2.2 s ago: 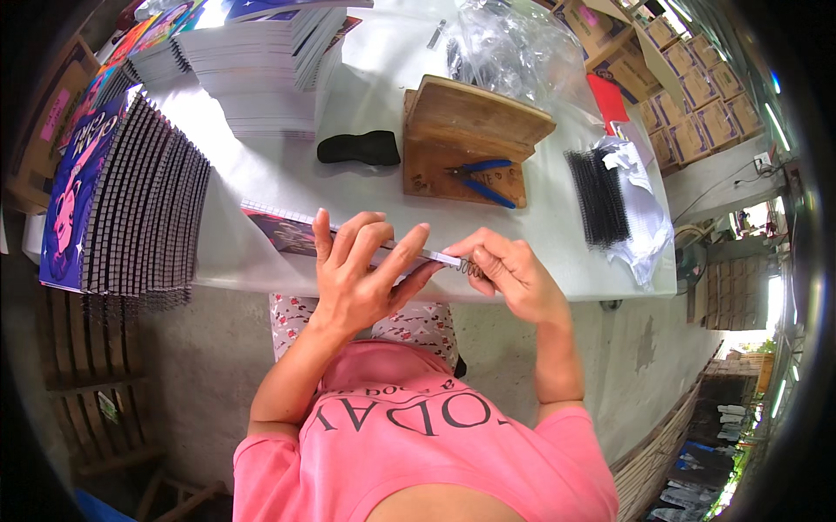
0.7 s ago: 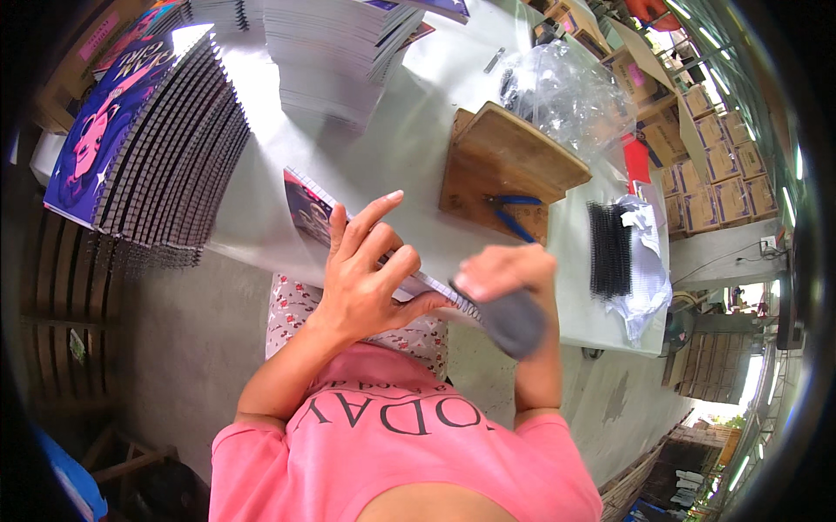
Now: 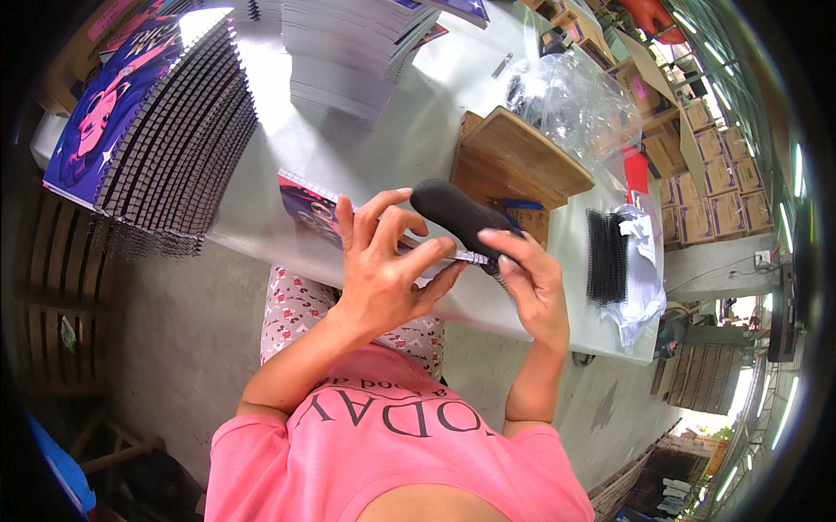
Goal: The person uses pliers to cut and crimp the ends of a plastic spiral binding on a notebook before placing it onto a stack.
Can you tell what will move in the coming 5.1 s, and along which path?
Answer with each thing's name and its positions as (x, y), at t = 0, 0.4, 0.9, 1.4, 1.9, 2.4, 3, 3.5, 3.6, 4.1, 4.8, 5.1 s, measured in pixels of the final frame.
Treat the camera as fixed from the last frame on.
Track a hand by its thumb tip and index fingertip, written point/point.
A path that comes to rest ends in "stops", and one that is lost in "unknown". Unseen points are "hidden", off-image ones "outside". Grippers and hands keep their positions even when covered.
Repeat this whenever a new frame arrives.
purple Glam Girl notebook: (359, 231) (360, 226) (367, 235) (357, 230) (352, 229) (385, 242) (372, 241) (375, 231) (368, 231) (374, 230) (375, 229) (378, 245)
blue-handled pliers: (517, 209) (517, 209) (517, 209) (517, 209) (517, 209) (517, 209) (513, 211) (591, 256) (564, 287) (472, 265) (537, 262) (522, 209)
black rubber pad: (460, 217) (468, 227) (508, 273) (505, 267) (505, 302) (447, 230) (417, 184) stops
black plastic spiral coil: (494, 268) (491, 261) (496, 288) (489, 309) (484, 311) (495, 283) (491, 247) (493, 236) (482, 230) (490, 215) (481, 231) (477, 305)
left hand: (455, 265)/(450, 251) (449, 263)/(449, 246) (451, 273)/(419, 256) (440, 285)/(414, 250) (443, 290)/(424, 222) (423, 256)/(376, 224) (406, 252)/(357, 236) (423, 239)/(422, 207) (424, 234)/(420, 204) (421, 228)/(435, 209) (415, 238)/(393, 214) (403, 272)/(370, 240)
right hand: (500, 269)/(496, 226) (480, 267)/(489, 251) (488, 267)/(485, 252) (476, 257)/(473, 244) (469, 274)/(472, 266) (459, 242)/(450, 224) (473, 213)/(487, 174) (568, 249)/(591, 231) (535, 284)/(572, 241) (463, 282)/(478, 233) (517, 246)/(541, 230) (509, 211)/(526, 198)

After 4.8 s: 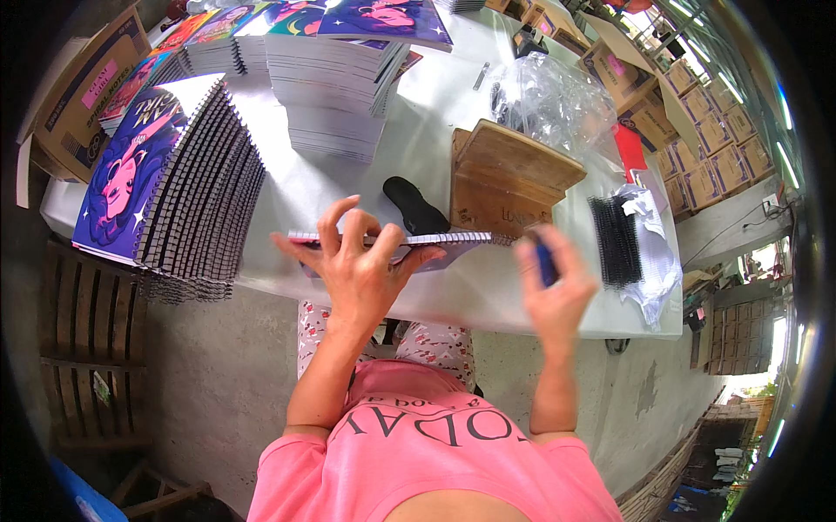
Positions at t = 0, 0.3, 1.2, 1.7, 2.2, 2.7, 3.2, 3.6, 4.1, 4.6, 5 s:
purple Glam Girl notebook: (389, 252) (395, 265) (409, 268) (420, 266) (426, 262) (425, 269) (422, 282) (401, 278) (346, 198) (353, 191) (371, 194)
blue-handled pliers: (542, 257) (526, 210) (533, 218) (533, 218) (533, 218) (533, 218) (533, 218) (533, 218) (533, 227) (386, 268) (390, 278)
black rubber pad: (415, 207) (415, 207) (469, 267) (437, 223) (460, 219) (479, 247) (377, 238) (402, 209) stops
black plastic spiral coil: (486, 238) (493, 307) (483, 295) (479, 272) (466, 261) (456, 269) (430, 269) (410, 256) (362, 196) (368, 189) (377, 187)
left hand: (427, 255)/(403, 236) (420, 287)/(386, 262) (430, 286)/(376, 253) (419, 271)/(371, 241) (414, 262)/(364, 223) (411, 268)/(338, 210) (408, 272)/(332, 216) (335, 231)/(329, 234) (339, 244)/(329, 222) stops
right hand: (521, 246)/(541, 226) (514, 214)/(528, 199) (456, 258)/(449, 253) (448, 232)/(432, 219) (441, 229)/(426, 213) (424, 236)/(410, 222) (392, 233)/(370, 216) (487, 204)/(487, 183) (522, 236)/(532, 210) (379, 300)/(371, 255) (380, 305)/(378, 260)

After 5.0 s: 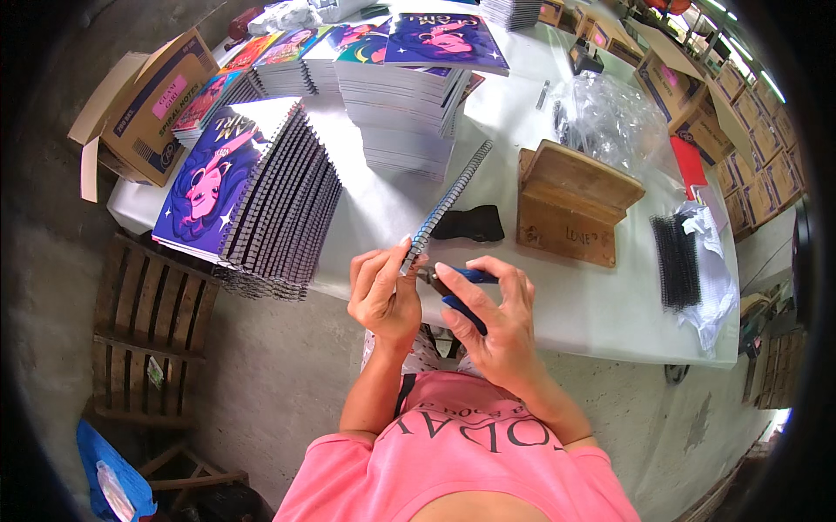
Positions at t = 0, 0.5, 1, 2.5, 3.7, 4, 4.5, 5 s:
purple Glam Girl notebook: (440, 211) (437, 215) (456, 252) (216, 171) stops
purple Glam Girl notebook: (444, 42) (444, 42) (444, 42) (450, 43) (456, 286) (467, 292) (467, 274) (471, 278)
blue-handled pliers: (455, 287) (473, 296) (558, 286) stops
black plastic spiral coil: (445, 205) (442, 205) (446, 211) (132, 187) hidden hidden hidden hidden
left hand: (413, 257)/(407, 239) (402, 248)/(380, 230) (334, 281)/(321, 259) (226, 418)/(179, 384) (384, 268)/(396, 260) (503, 291)/(489, 252) (520, 298)/(503, 291) (526, 300)/(530, 279)
right hand: (445, 312)/(445, 270) (465, 316)/(462, 273) (522, 255)/(551, 202) (443, 82)/(427, 63) (507, 309)/(508, 294) (499, 304)/(506, 290) (654, 256)/(670, 229) (671, 241)/(674, 227)

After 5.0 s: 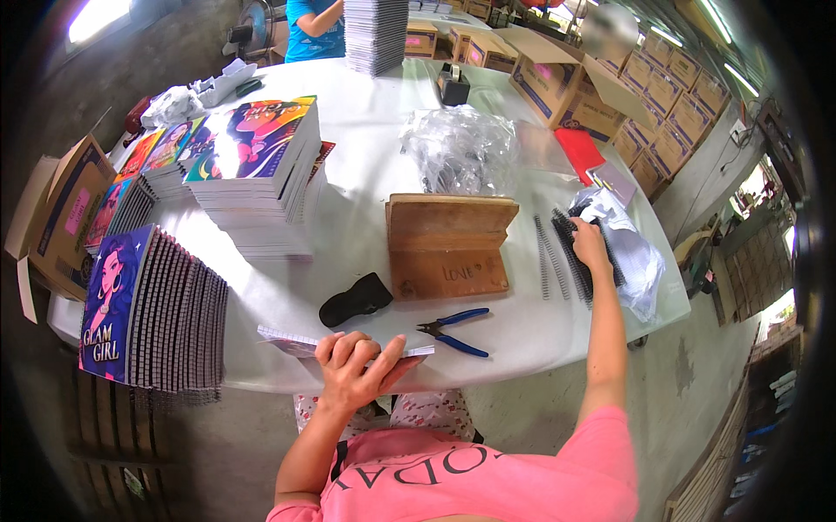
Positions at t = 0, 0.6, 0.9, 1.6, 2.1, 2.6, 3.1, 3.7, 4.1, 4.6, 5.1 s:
purple Glam Girl notebook: (346, 352) (344, 347) (342, 342) (338, 344) (340, 351) (330, 352) (307, 370) (295, 363) (313, 372) (295, 376) (306, 376)
black rubber pad: (355, 300) (355, 300) (355, 300) (355, 300) (355, 300) (355, 300) (374, 281) (426, 391) (387, 335) (346, 399) (321, 357)
black plastic spiral coil: (568, 235) (551, 246) (467, 332) (451, 347) (458, 351) (468, 357) (447, 388) (424, 381) (421, 359) (378, 375) (398, 361)
left hand: (411, 356)/(402, 339) (422, 359)/(400, 331) (433, 345)/(398, 335) (425, 350)/(402, 348) (432, 350)/(405, 325) (417, 360)/(390, 348) (403, 380)/(368, 371) (399, 372)/(364, 356) (365, 356)/(309, 326) (365, 368)/(304, 352) (352, 360)/(289, 338)
right hand: (574, 234)/(573, 219) (557, 258)/(535, 211) (457, 341)/(446, 323) (447, 359)/(436, 342) (436, 354)/(440, 337) (458, 350)/(438, 354) (394, 295)/(371, 283) (422, 359)/(399, 363) (404, 325)/(393, 315) (384, 345)/(358, 358) (364, 318)/(342, 324)

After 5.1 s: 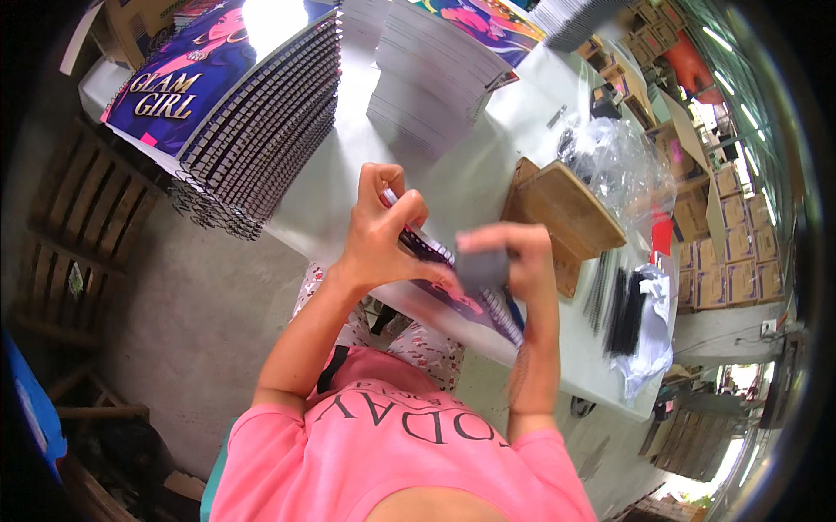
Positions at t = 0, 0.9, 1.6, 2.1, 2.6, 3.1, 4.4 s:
purple Glam Girl notebook: (447, 277) (464, 280) (474, 274) (435, 189) (430, 192) (435, 205) (217, 89)
blue-handled pliers: (512, 307) hidden hidden (511, 304) (452, 284) (458, 284) (494, 294)
black rubber pad: (483, 268) (464, 234) (466, 200) stops
black plastic spiral coil: (496, 307) (490, 285) (488, 265) (451, 191) (450, 197) (449, 198) (308, 131)
left hand: (457, 281)/(409, 221) (466, 283)/(397, 168) (457, 252)/(413, 184) (392, 223)/(390, 195) (395, 234)/(407, 209) (377, 218)/(369, 188) (120, 123)/(128, 95)
right hand: (486, 248)/(467, 240) (476, 243)/(460, 226) (495, 219)/(484, 192) (496, 311)/(521, 289) (426, 298)/(451, 261) (445, 293)/(452, 265) (116, 66)/(107, 42)

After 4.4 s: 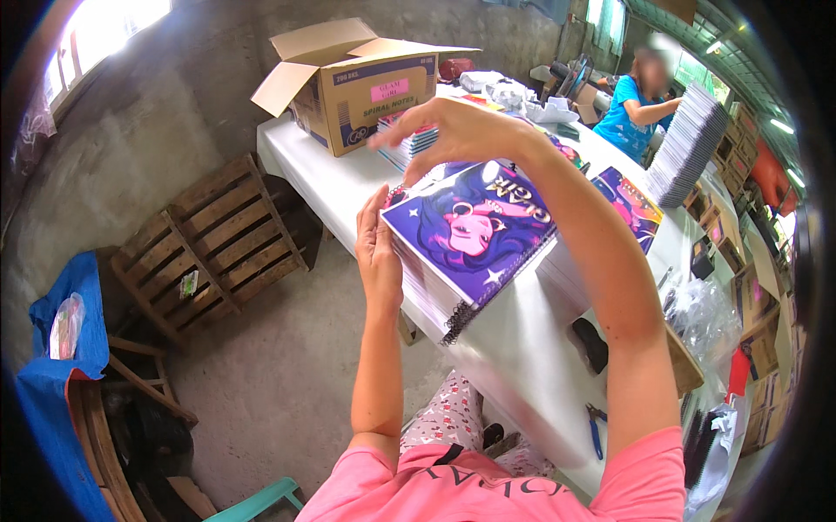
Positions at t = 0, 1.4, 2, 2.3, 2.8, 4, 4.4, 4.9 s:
purple Glam Girl notebook: (470, 228) (476, 202) stops
multicolored illustrated notebook: (627, 209) (617, 300) (546, 394) (542, 395) (590, 401) (567, 389) (567, 382) (572, 376)
black plastic spiral coil: (509, 277) (515, 233) stops
black plastic spiral coil: hidden hidden hidden hidden hidden (641, 435) (636, 430) (636, 418)
left hand: (377, 210)/(379, 188) (521, 334)/(562, 332) (504, 378)/(505, 361) (508, 391)/(508, 357) (593, 422)/(608, 403) (602, 430)/(608, 402) (605, 426)/(616, 405) (618, 418)/(621, 396)
right hand: (415, 174)/(394, 140) (642, 347)/(637, 321) (561, 421)/(600, 400) (559, 431)/(577, 422) (590, 444)/(598, 430) (631, 437)/(634, 424) (622, 430)/(632, 416) (629, 423)/(634, 409)

